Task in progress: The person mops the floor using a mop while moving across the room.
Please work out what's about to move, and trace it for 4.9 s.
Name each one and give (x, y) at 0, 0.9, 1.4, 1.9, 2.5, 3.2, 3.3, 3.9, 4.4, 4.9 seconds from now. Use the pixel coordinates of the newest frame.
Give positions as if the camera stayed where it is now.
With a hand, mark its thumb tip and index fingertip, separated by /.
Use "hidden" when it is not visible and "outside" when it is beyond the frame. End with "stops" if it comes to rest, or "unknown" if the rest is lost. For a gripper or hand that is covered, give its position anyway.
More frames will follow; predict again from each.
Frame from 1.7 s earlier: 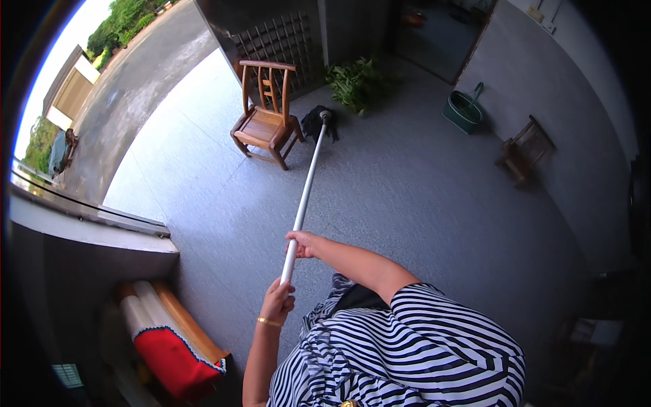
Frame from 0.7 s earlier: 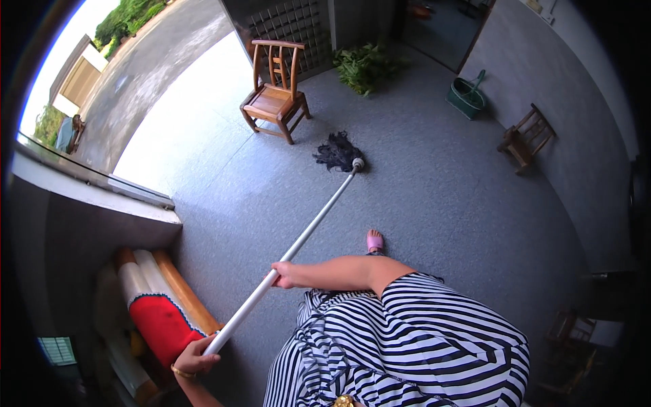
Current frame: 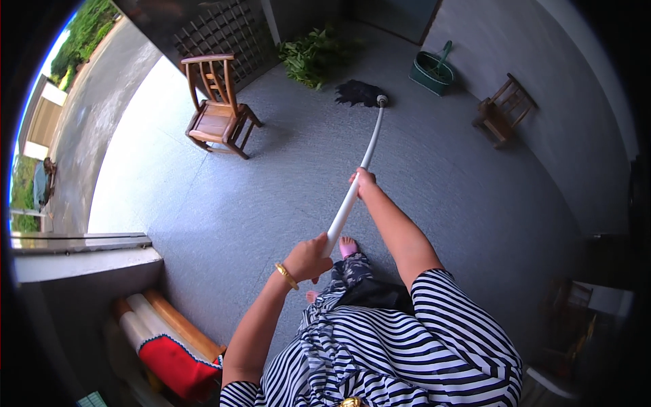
string mop with white handle and dark head: (369, 153) (421, 210) (386, 175) (296, 204) (223, 327) (270, 315) (290, 297) (453, 242) (471, 283) (470, 275)
left hand: (327, 263)/(328, 244) (314, 267)/(331, 246) (287, 282)/(302, 255) (255, 370)/(243, 345) outside outside outside (376, 381)/(389, 363) (442, 325)/(449, 301) (381, 384)/(387, 390)
right hand: (357, 167)/(355, 173) (411, 206)/(405, 207) (373, 175)/(371, 180) (290, 213)/(290, 218) (230, 339)/(232, 339) (261, 319)/(264, 315) (279, 298)/(281, 295) (422, 222)/(421, 224) (459, 263)/(459, 264) (429, 254)/(430, 259)

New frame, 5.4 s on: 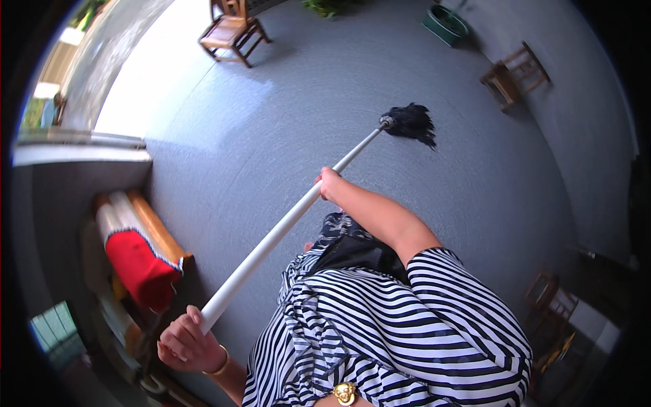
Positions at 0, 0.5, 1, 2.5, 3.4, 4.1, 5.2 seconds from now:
string mop with white handle and dark head: (342, 165) (227, 245) (225, 286) (428, 251) (317, 275) (255, 345) (395, 300)
left hand: (162, 340)/(190, 357) outside outside (356, 266)/(363, 232) outside outside outside
right hand: (323, 169)/(323, 174) (228, 243)/(230, 248) (224, 296)/(228, 295) (428, 228)/(427, 228) (308, 245)/(307, 248) (252, 330)/(252, 329) (366, 257)/(366, 255)

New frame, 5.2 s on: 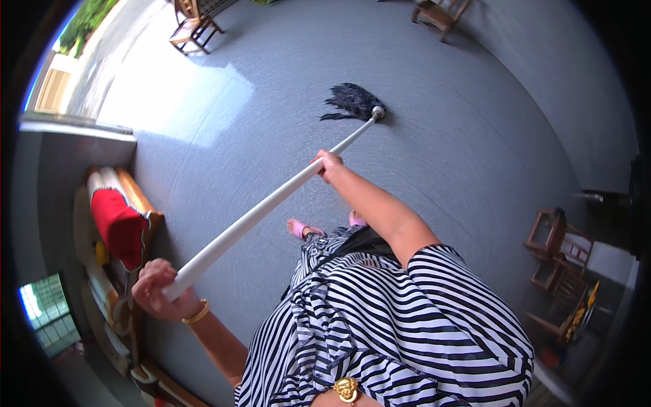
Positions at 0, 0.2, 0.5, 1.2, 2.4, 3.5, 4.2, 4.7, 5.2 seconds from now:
string mop with white handle and dark head: (338, 150) (409, 145) (452, 182) (452, 196) (256, 310) (444, 266) (484, 307) (470, 296) (383, 312)
left hand: (154, 291)/(154, 278) (239, 234)/(241, 229) (374, 201)/(381, 197) (312, 215)/(310, 209) outside outside (487, 355)/(498, 340) outside outside
right hand: (318, 155)/(319, 155) (381, 144)/(381, 145) (442, 172)/(442, 174) (417, 188)/(414, 191) (250, 303)/(251, 303) (405, 225)/(404, 225) (471, 280)/(471, 280) (433, 260)/(429, 262) (350, 283)/(346, 285)

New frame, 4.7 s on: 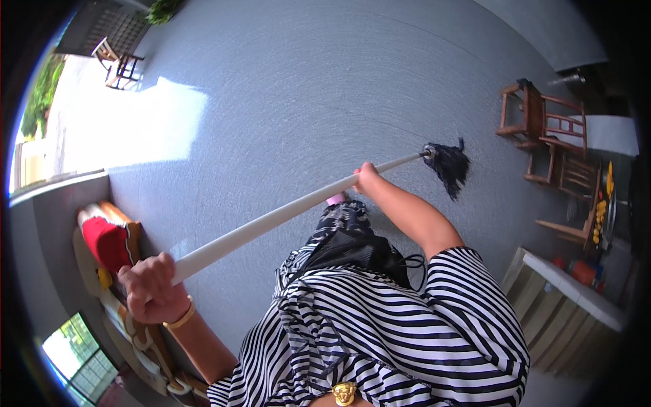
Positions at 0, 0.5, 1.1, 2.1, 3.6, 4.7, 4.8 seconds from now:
string mop with white handle and dark head: (382, 168) (268, 215) (250, 321) (252, 242) (220, 257) (268, 352) (267, 348)
left hand: (136, 292)/(142, 296) outside outside outside/(196, 401) outside outside outside
right hand: (365, 165)/(361, 170) (273, 215)/(273, 219) (271, 320)/(273, 320) (276, 227)/(281, 227) (254, 230)/(254, 236) (307, 347)/(310, 344) (304, 343)/(307, 340)

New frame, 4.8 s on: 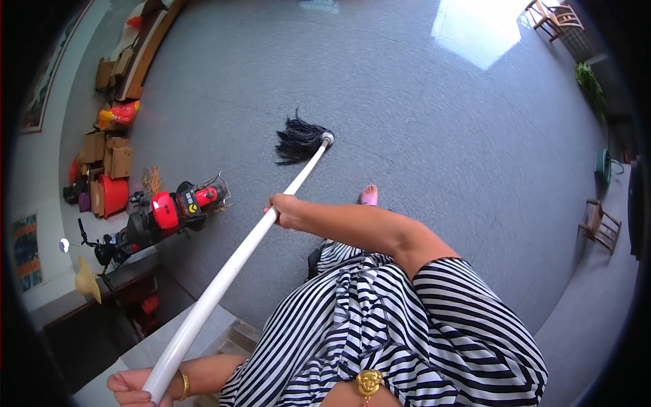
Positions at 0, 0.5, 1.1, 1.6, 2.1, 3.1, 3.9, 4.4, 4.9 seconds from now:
string mop with white handle and dark head: (293, 188) (373, 160) (494, 235) (462, 329) (402, 334) (423, 351) (380, 387) (392, 370) (439, 314)
left hand: outside (187, 385)/(186, 378) (386, 298)/(389, 272) (462, 313)/(465, 316) (477, 341)/(475, 333) (527, 330)/(522, 317) (386, 374)/(383, 374) (414, 346)/(408, 347) (467, 253)/(465, 250)
right hand: (271, 202)/(273, 202) (334, 152)/(335, 153) (461, 191)/(460, 193) (454, 289)/(451, 289) (392, 316)/(391, 317) (426, 304)/(426, 304) (382, 363)/(382, 361) (407, 337)/(402, 335) (444, 267)/(443, 269)

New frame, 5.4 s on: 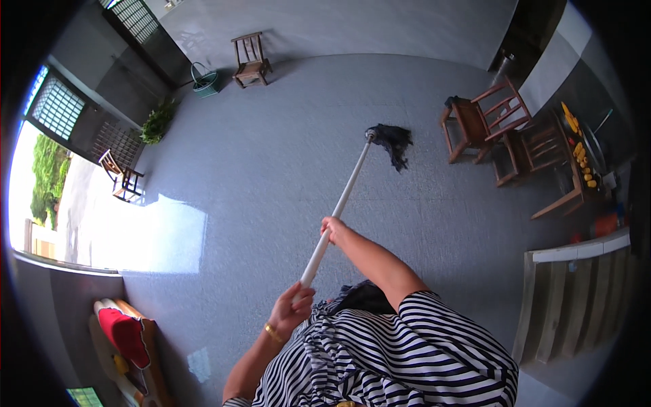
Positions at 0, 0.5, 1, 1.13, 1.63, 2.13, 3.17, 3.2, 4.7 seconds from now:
string mop with white handle and dark head: (343, 201) (357, 172) (362, 141) (361, 130) (355, 94) (352, 72) (347, 83) (346, 86) (321, 56)
left hand: (298, 284)/(306, 288) (359, 231)/(362, 233) (365, 195)/(368, 196) (366, 180)/(369, 181) (360, 128)/(363, 129) (353, 90)/(356, 92) (347, 105)/(350, 110) (350, 111)/(351, 117) (334, 80)/(330, 83)
right hand: (322, 220)/(324, 223) (342, 199)/(344, 201) (348, 176)/(350, 179) (350, 167)/(352, 168) (349, 123)/(351, 124) (343, 96)/(344, 97) (335, 119)/(336, 124) (336, 125)/(337, 130) (343, 103)/(345, 107)

